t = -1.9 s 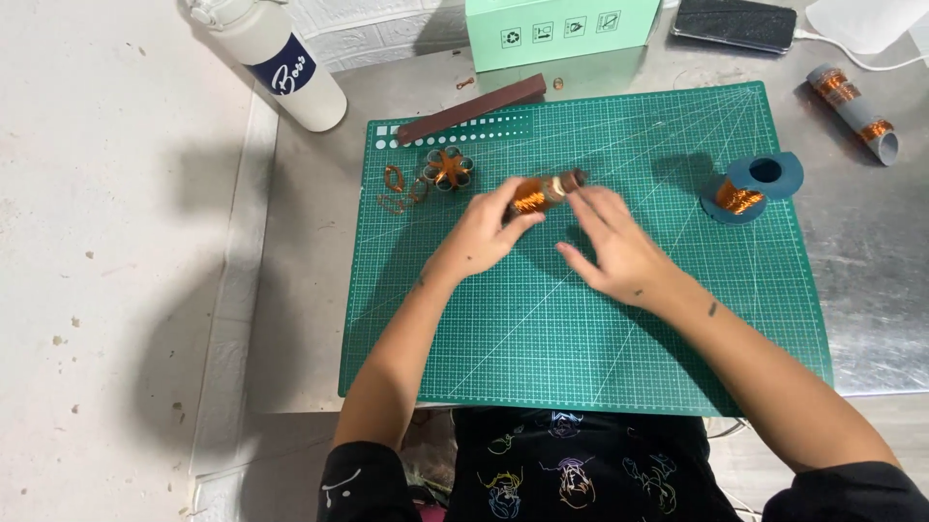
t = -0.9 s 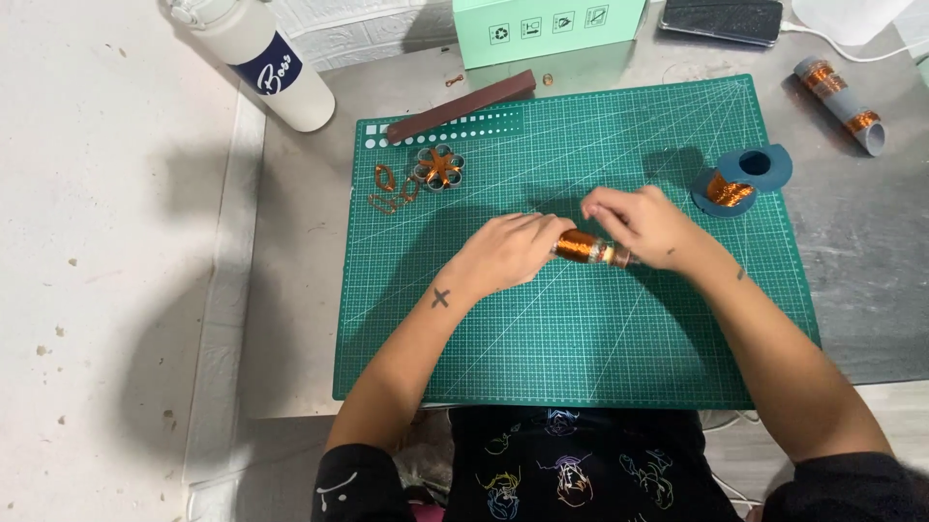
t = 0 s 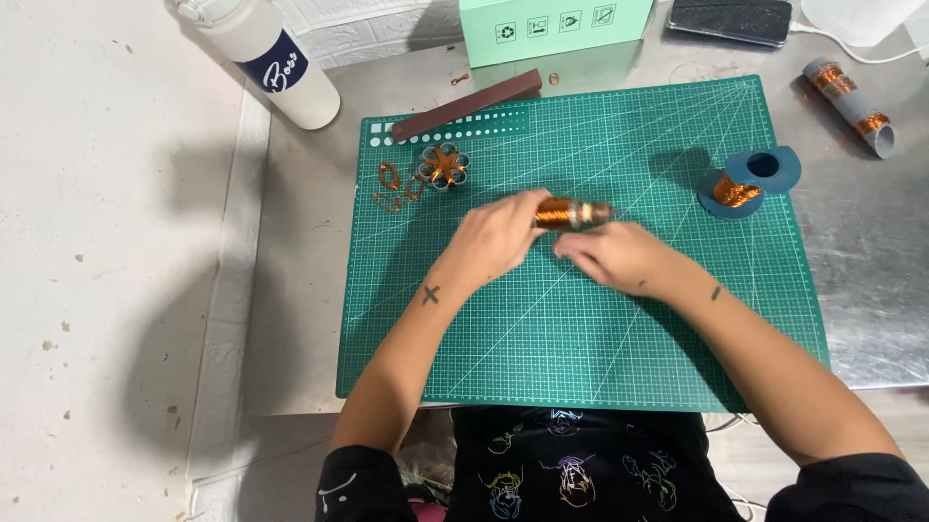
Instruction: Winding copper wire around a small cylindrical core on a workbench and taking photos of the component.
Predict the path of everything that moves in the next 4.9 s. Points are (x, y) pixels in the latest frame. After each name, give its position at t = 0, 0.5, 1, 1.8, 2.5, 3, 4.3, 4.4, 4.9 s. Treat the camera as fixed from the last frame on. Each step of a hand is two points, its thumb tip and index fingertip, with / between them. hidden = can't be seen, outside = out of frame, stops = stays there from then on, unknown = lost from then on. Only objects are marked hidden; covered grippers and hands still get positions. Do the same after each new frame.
small cylindrical core wound with copper wire: (559, 215) (591, 254) (548, 215) (552, 199) (574, 257) (554, 210) (454, 141) (405, 132) (278, 138)
blue spool of copper wire: (748, 183) (731, 185) (694, 216) (665, 210) (639, 194) (654, 177) (629, 208) (631, 213) (722, 169)
left hand: (540, 223)/(548, 198) (564, 252)/(577, 235) (530, 233)/(528, 210) (551, 220)/(545, 199) (557, 267)/(565, 239) (557, 230)/(567, 199) (465, 151)/(467, 145) (416, 142)/(417, 136) (293, 139)/(298, 136)
right hand: (573, 252)/(554, 248) (607, 199)/(593, 205) (572, 245)/(569, 247) (580, 236)/(580, 237) (582, 232)/(581, 241) (594, 220)/(590, 217) (626, 195)/(647, 212) (623, 203)/(640, 206) (696, 143)/(745, 181)

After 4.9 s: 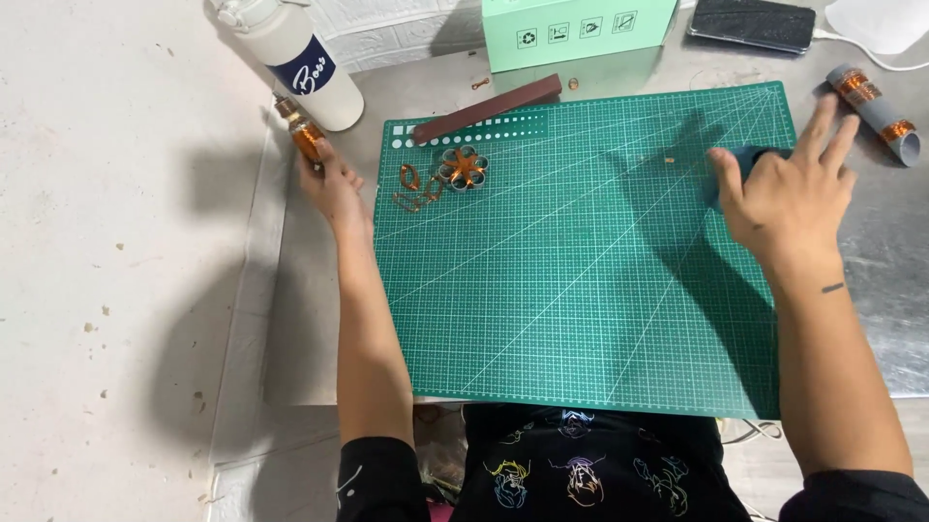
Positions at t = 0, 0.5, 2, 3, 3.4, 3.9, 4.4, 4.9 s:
small cylindrical core wound with copper wire: (306, 138) (532, 164) (558, 210) (556, 213) (583, 264) (551, 206) (589, 263) (567, 240)
blue spool of copper wire: (743, 174) (748, 174) (748, 174) (748, 174) (748, 174) (711, 191) (701, 204) (659, 209)
left hand: (321, 139)/(325, 136) (531, 185)/(536, 165) (551, 226)/(550, 216) (544, 223)/(547, 234) (576, 273)/(570, 280) (547, 215)/(546, 222) (588, 278)/(591, 269) (564, 250)/(553, 245)
right hand: (717, 147)/(767, 186) (596, 225)/(604, 158) (585, 252)/(584, 254) (585, 247)/(575, 252) (602, 226)/(596, 234) (578, 251)/(581, 257) (608, 240)/(611, 247) (587, 246)/(588, 251)

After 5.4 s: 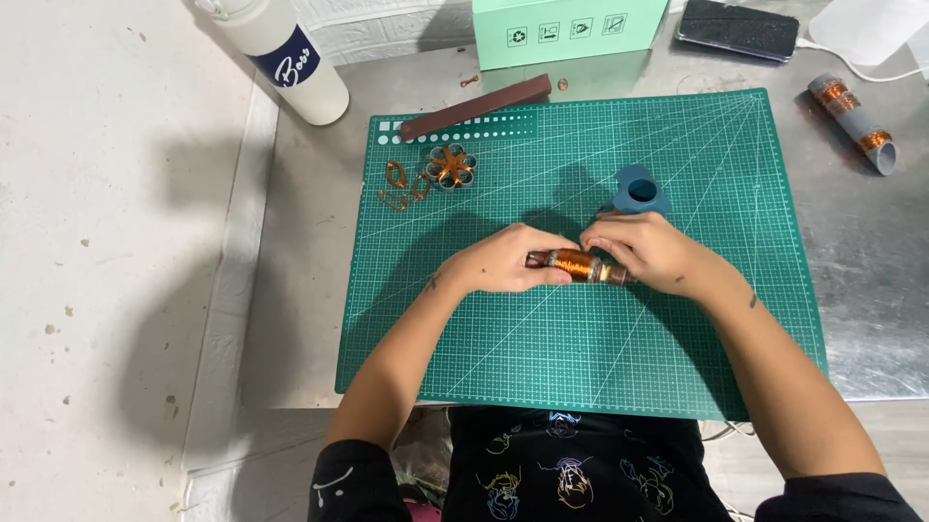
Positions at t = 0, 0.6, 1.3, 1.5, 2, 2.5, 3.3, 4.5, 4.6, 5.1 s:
small cylindrical core wound with copper wire: (575, 265) (569, 216) (556, 208) (538, 191) (466, 152) (257, 135) (536, 194) (560, 251) (575, 267) (539, 219)
blue spool of copper wire: (634, 199) (628, 196) (628, 196) (628, 196) (615, 232) (728, 184) stops
left hand: (572, 279)/(579, 259) (566, 231)/(565, 211) (566, 222)/(565, 192) (549, 210)/(541, 183) (483, 162)/(470, 143) (278, 136)/(271, 136) (543, 216)/(538, 192) (557, 271)/(562, 244) (568, 291)/(571, 258) (538, 242)/(539, 208)
right hand: (589, 239)/(594, 254) (567, 233)/(591, 257) (563, 254)/(571, 219) (588, 239)/(592, 217) (588, 248)/(616, 246) (701, 181)/(723, 218) (570, 234)/(557, 223) (579, 246)/(568, 250) (593, 232)/(578, 238) (567, 261)/(554, 267)

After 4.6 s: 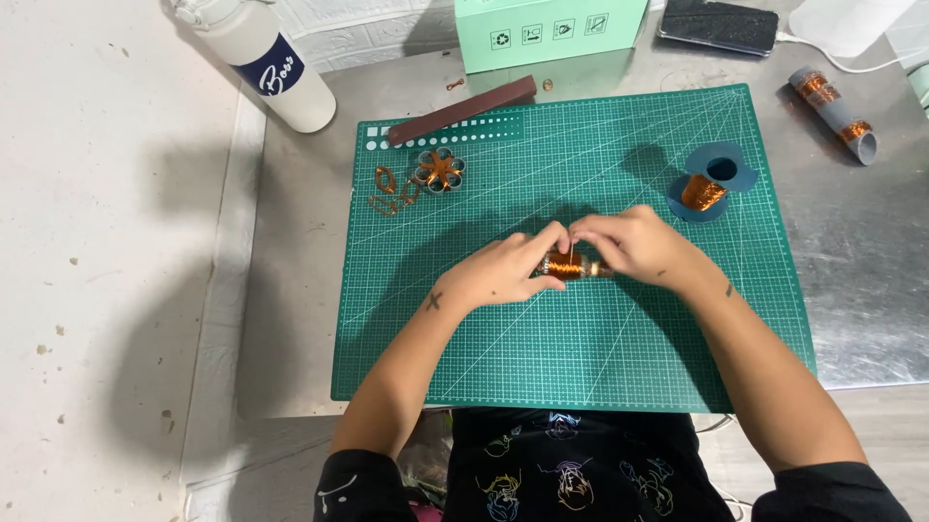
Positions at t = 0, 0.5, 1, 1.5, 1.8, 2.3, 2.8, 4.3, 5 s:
small cylindrical core wound with copper wire: (565, 267) (528, 220) (545, 235) (554, 276) (528, 227) (540, 281) (529, 218) (285, 149) (527, 198)
blue spool of copper wire: (711, 183) (711, 183) (692, 188) (619, 190) (618, 199) (607, 204) (606, 207) (719, 194) (727, 196)
left hand: (559, 290)/(560, 258) (527, 243)/(527, 209) (548, 258)/(551, 214) (551, 302)/(555, 267) (527, 251)/(523, 215) (532, 305)/(548, 255) (533, 240)/(542, 217) (304, 150)/(299, 147) (531, 219)/(527, 191)
right hand: (581, 231)/(567, 238) (556, 260)/(544, 267) (569, 251)/(563, 258) (584, 224)/(574, 228) (548, 253)/(542, 259) (553, 251)/(549, 255) (557, 245)/(551, 237) (662, 208)/(693, 127) (548, 231)/(531, 225)

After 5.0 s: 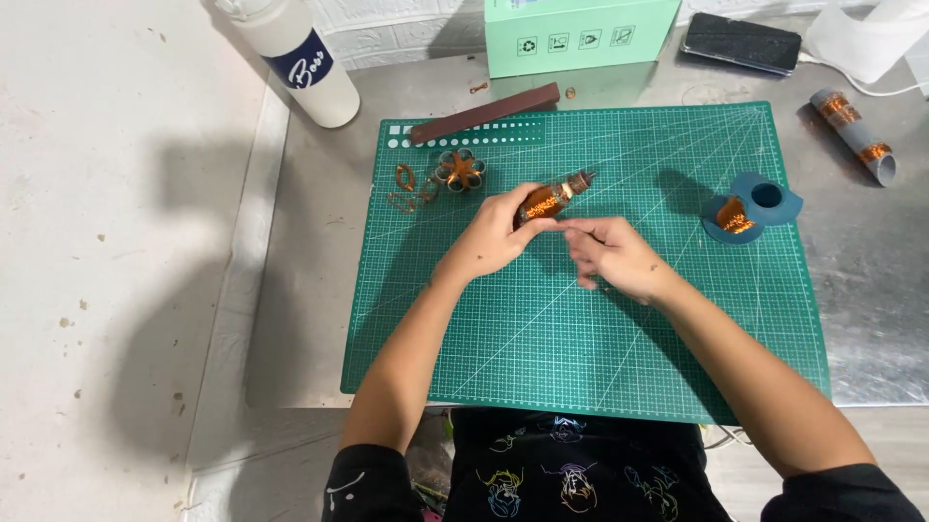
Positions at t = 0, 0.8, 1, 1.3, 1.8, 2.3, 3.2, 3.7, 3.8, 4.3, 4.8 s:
small cylindrical core wound with copper wire: (547, 202) (580, 260) (547, 214) (554, 241) (557, 230) (576, 269) (577, 287) (546, 215) (537, 204) (417, 137) (359, 132)
blue spool of copper wire: (749, 207) (749, 207) (749, 207) (749, 207) (749, 207) (711, 200) (670, 219) (665, 240) (665, 240) (668, 225) (744, 183)
left hand: (550, 222)/(548, 194) (576, 284)/(581, 243) (546, 238)/(548, 197) (547, 255)/(553, 222) (557, 253)/(552, 219) (565, 288)/(560, 255) (568, 310)/(573, 273) (554, 241)/(561, 208) (545, 227)/(550, 194) (436, 145)/(424, 135) (378, 136)/(365, 122)
right hand: (568, 235)/(549, 228) (596, 223)/(584, 220) (569, 253)/(555, 258) (578, 244)/(562, 246) (575, 261)/(566, 268) (604, 222)/(593, 224) (593, 240)/(585, 244) (585, 238)/(570, 231) (601, 227)/(602, 216) (624, 224)/(668, 247) (680, 160)/(739, 124)

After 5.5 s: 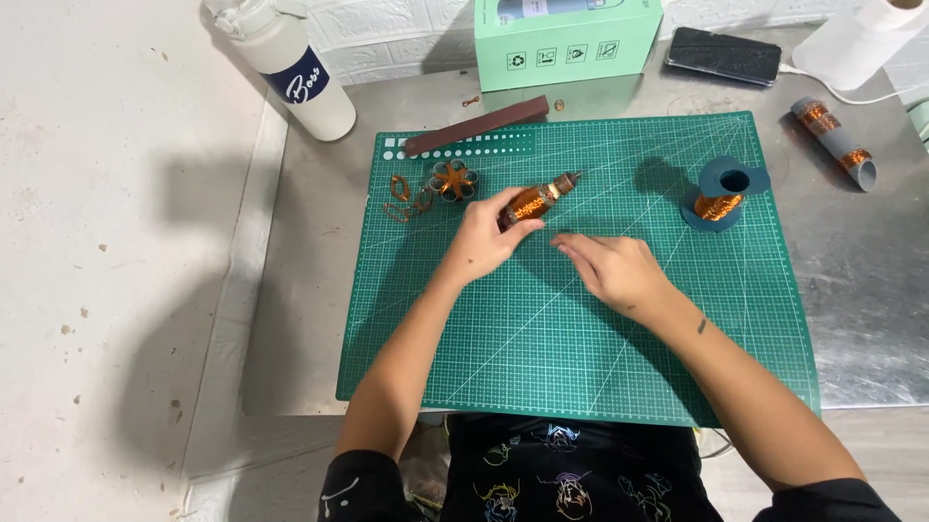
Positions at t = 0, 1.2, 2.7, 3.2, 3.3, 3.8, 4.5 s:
small cylindrical core wound with copper wire: (533, 204) (574, 280) (564, 283) (551, 254) (563, 277) (536, 232) (544, 216)
blue spool of copper wire: (724, 194) (724, 194) (724, 194) (701, 198) (698, 198) (641, 209) (626, 216)
left hand: (538, 223)/(537, 196) (558, 299)/(568, 264) (560, 307)/(566, 255) (538, 275)/(546, 239) (547, 298)/(553, 266) (526, 257)/(523, 231) (549, 235)/(550, 200)
right hand: (565, 249)/(555, 243) (593, 241)/(582, 245) (580, 246)/(569, 255) (578, 258)/(568, 267) (594, 237)/(579, 243) (567, 260)/(558, 266) (569, 253)/(570, 258)

